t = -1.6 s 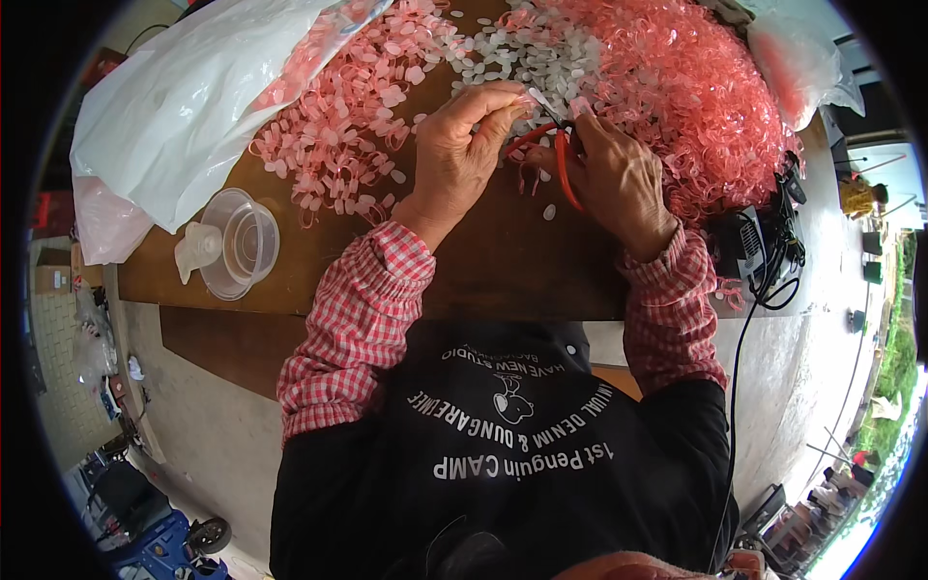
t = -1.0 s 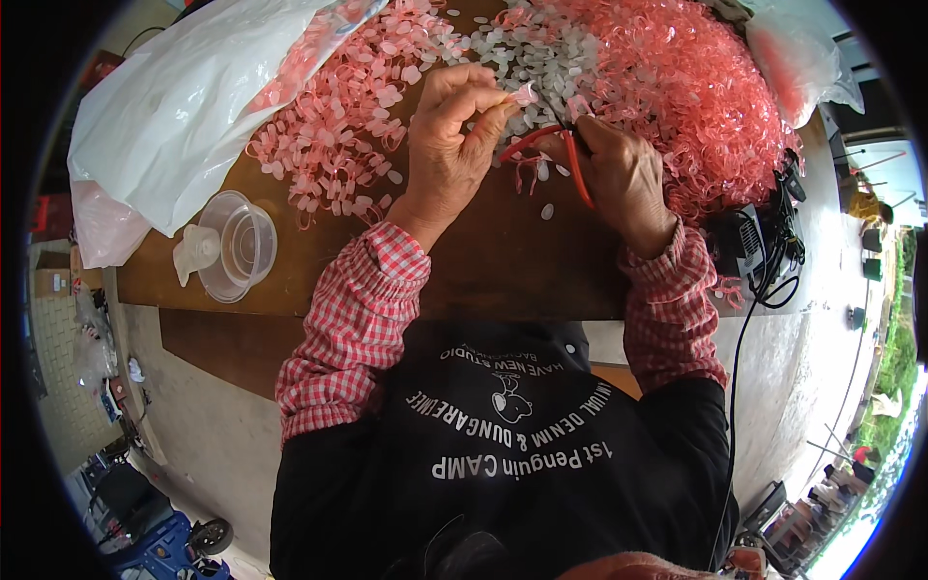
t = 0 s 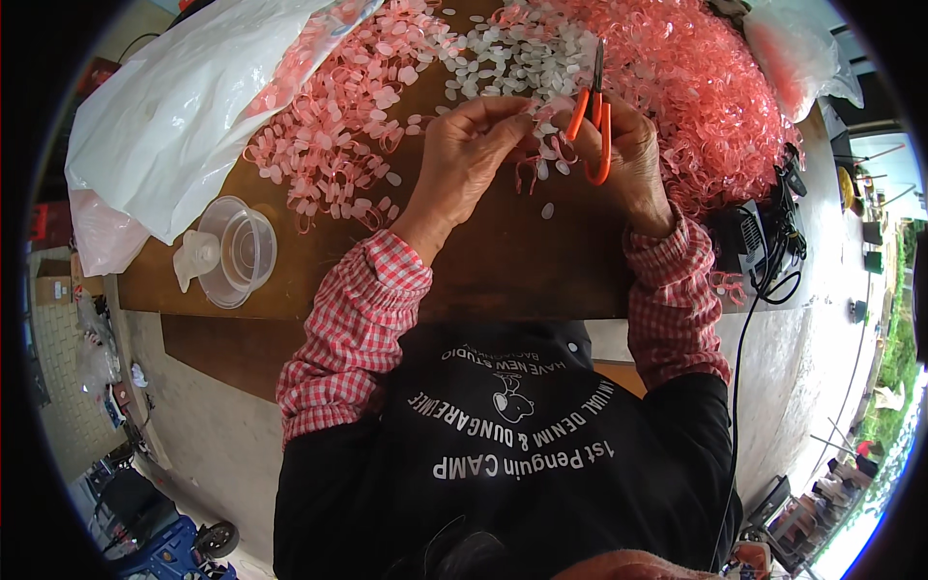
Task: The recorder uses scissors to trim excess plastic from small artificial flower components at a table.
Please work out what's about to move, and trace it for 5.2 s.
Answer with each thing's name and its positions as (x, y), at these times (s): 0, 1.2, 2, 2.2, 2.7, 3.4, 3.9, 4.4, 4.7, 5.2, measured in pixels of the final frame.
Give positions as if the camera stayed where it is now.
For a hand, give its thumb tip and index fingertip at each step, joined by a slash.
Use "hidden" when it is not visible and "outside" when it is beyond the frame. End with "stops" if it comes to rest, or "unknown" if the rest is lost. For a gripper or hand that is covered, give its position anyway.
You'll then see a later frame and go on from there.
orange-handled scissors: (596, 96) (555, 122) (550, 127) (549, 126) (617, 86) (556, 116) (551, 116) (548, 123) (555, 126) (562, 118)
small pink plastic flower parts: (541, 112) (520, 84) (527, 90) (527, 86) (553, 106) (525, 91) (522, 94) (514, 99) (511, 99) (507, 93)
left hand: (524, 117)/(530, 111) (498, 93)/(520, 81) (516, 100)/(530, 84) (517, 97)/(533, 86) (544, 124)/(552, 114) (522, 117)/(520, 111) (521, 118)/(517, 120) (514, 120)/(509, 128) (508, 122)/(502, 128) (491, 96)/(505, 88)
right hand: (555, 121)/(563, 121) (546, 155)/(564, 107) (530, 161)/(565, 125) (528, 153)/(572, 136) (577, 97)/(571, 111) (537, 150)/(566, 107) (546, 143)/(565, 106) (553, 138)/(575, 131) (551, 139)/(582, 145) (543, 149)/(579, 115)

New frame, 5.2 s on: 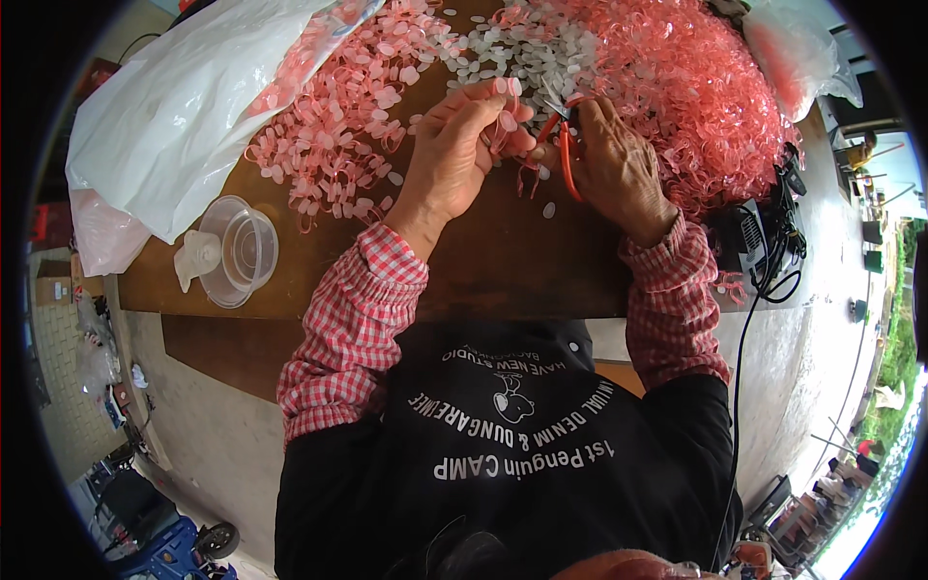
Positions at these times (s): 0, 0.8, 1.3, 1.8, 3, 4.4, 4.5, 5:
orange-handled scissors: (563, 117) (552, 121) (550, 124) (585, 100) (619, 78) (607, 79) (668, 71) (614, 95)
small pink plastic flower parts: (508, 93) (519, 95) (521, 98) hidden (560, 135) (546, 121) hidden hidden
left hand: (492, 95)/(506, 87) (511, 106)/(526, 100) (520, 107)/(529, 104) (540, 133)/(542, 112) (549, 144)/(542, 126) (546, 133)/(541, 129) (551, 143)/(542, 133) (426, 73)/(411, 65)
right hand: (544, 149)/(580, 114) (523, 159)/(564, 113) (525, 151)/(572, 133) (550, 128)/(552, 110) (579, 94)/(582, 90) (586, 102)/(588, 86) (642, 86)/(644, 72) (609, 110)/(630, 118)

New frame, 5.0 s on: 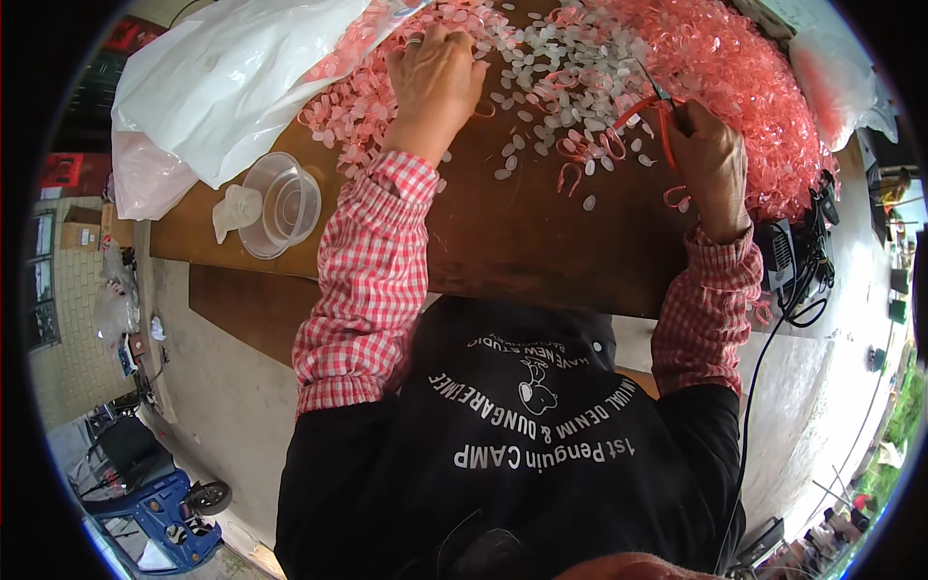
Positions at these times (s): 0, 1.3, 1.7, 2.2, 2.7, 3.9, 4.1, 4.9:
orange-handled scissors: (660, 101) (652, 98) (638, 104) (606, 124) (604, 122) (602, 125) (611, 126) (599, 119)
small pink plastic flower parts: hidden (599, 111) (580, 87) (574, 96) (580, 94) (576, 90) (568, 89) (575, 89)
left hand: (482, 63)/(468, 53) (586, 120)/(589, 104) (567, 97)/(576, 75) (563, 94)/(580, 81) (571, 95)/(581, 75) (559, 89)/(573, 103) (558, 86)/(570, 95) (577, 116)/(572, 106)
right hand: (654, 115)/(674, 126) (613, 116)/(613, 102) (606, 126)/(616, 109) (604, 152)/(620, 111) (600, 149)/(619, 111) (580, 140)/(625, 140) (586, 142)/(630, 146) (577, 149)/(618, 117)

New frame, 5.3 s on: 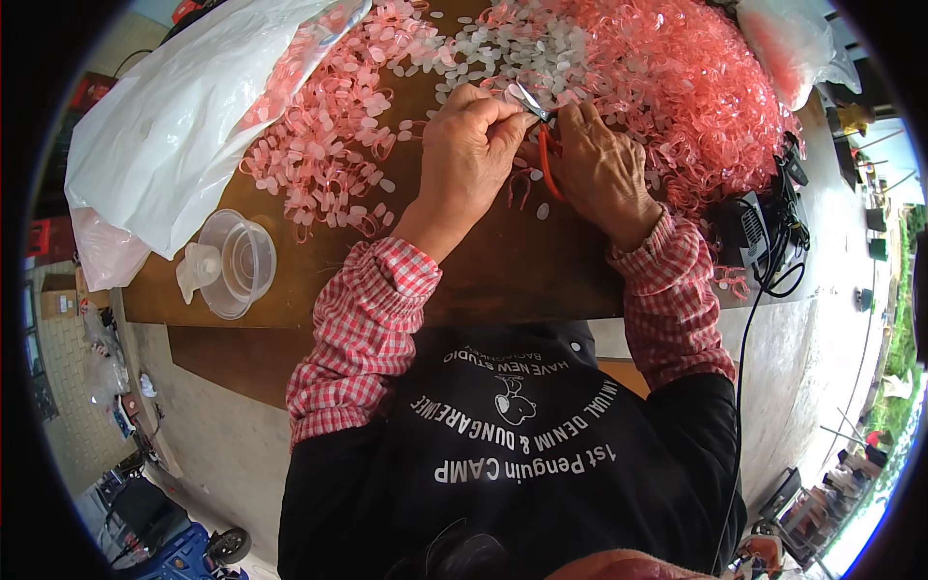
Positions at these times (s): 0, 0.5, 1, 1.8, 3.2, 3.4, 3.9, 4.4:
orange-handled scissors: (545, 122) (549, 120) (550, 127) (562, 99) (623, 75) (587, 91) (654, 72) (570, 102)
small pink plastic flower parts: (513, 94) (520, 92) (519, 98) hidden (532, 102) (544, 111) (507, 101) (521, 107)
left hand: (521, 117)/(515, 111) (526, 115)/(519, 108) (523, 117)/(517, 113) (528, 127)/(530, 122) (524, 113)/(526, 116) (531, 121)/(533, 114) (506, 96)/(514, 110) (514, 91)/(523, 94)
right hand: (531, 149)/(568, 120) (522, 151)/(570, 125) (552, 135)/(577, 140) (545, 134)/(546, 116) (592, 86)/(587, 83) (558, 114)/(554, 110) (606, 87)/(594, 102) (543, 136)/(540, 113)

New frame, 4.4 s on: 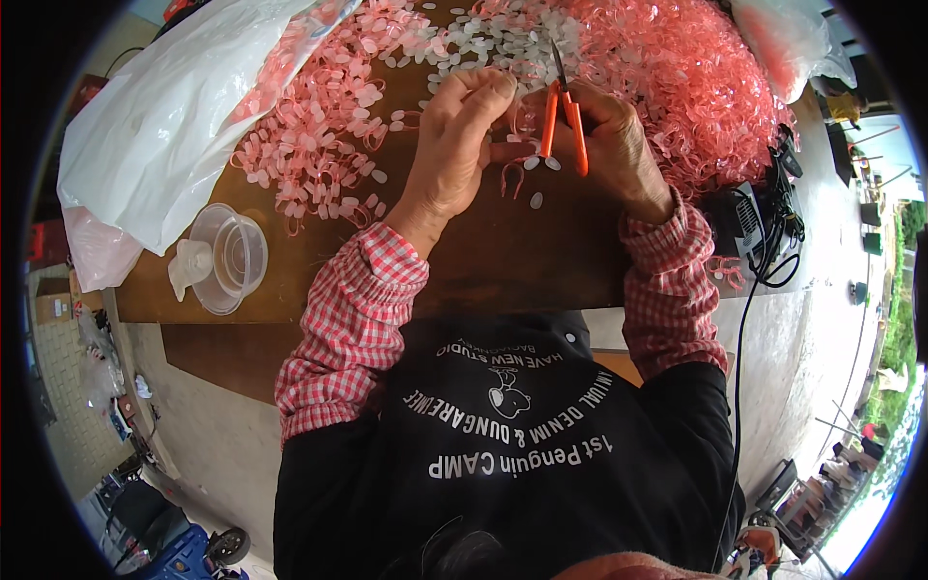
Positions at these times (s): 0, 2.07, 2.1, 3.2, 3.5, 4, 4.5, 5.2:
orange-handled scissors: (563, 91) (542, 115) stops
small pink plastic flower parts: (513, 96) (500, 87) (500, 87) (499, 82) (503, 85) (498, 86) (505, 84) (510, 87)
left hand: (505, 80)/(515, 83) (491, 91)/(491, 85) (488, 90)/(487, 84) (489, 85)/(498, 96) (503, 93)/(510, 103) (495, 94)/(500, 101) (501, 93)/(507, 98) (510, 99)/(514, 109)
right hand: (535, 126)/(532, 102) (536, 133)/(574, 135) (537, 133)/(575, 136) (548, 134)/(561, 101) (545, 123)/(559, 100) (543, 128)/(561, 109) stops

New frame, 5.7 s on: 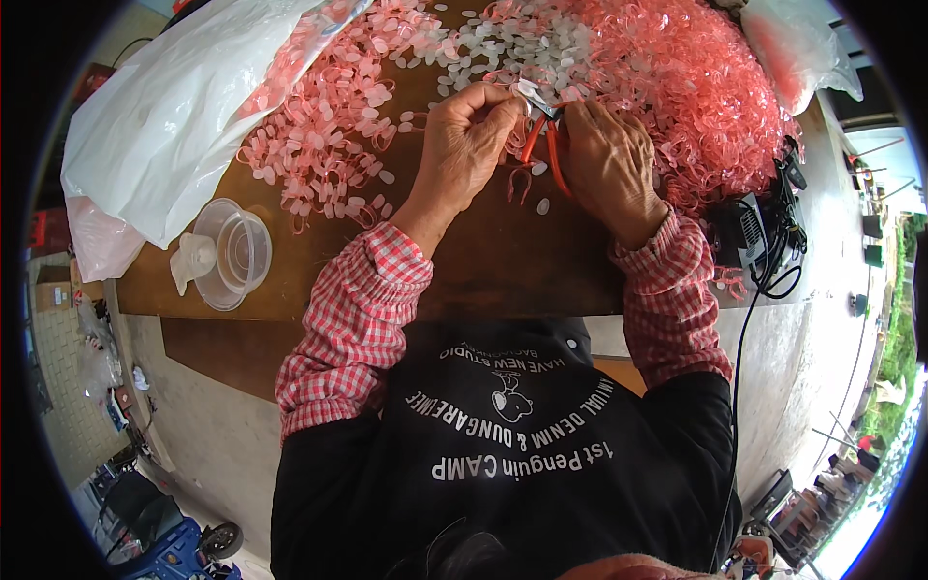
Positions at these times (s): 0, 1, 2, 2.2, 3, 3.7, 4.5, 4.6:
orange-handled scissors: (552, 117) (552, 108) (607, 82) (610, 90) (582, 110) (567, 101) (561, 120) (560, 121)
left hand: (519, 105)/(524, 114) (536, 137)/(529, 132) (512, 103)/(506, 77) (427, 114)/(415, 105) (417, 114)/(418, 100) (523, 109)/(534, 98) (521, 120)/(527, 107) (520, 119)/(525, 107)
right hand: (554, 133)/(575, 123) (551, 127)/(548, 109) (595, 100)/(624, 101) (595, 110)/(629, 114) (570, 133)/(606, 129) (539, 141)/(556, 122) (558, 154)/(573, 118) (559, 153)/(573, 119)

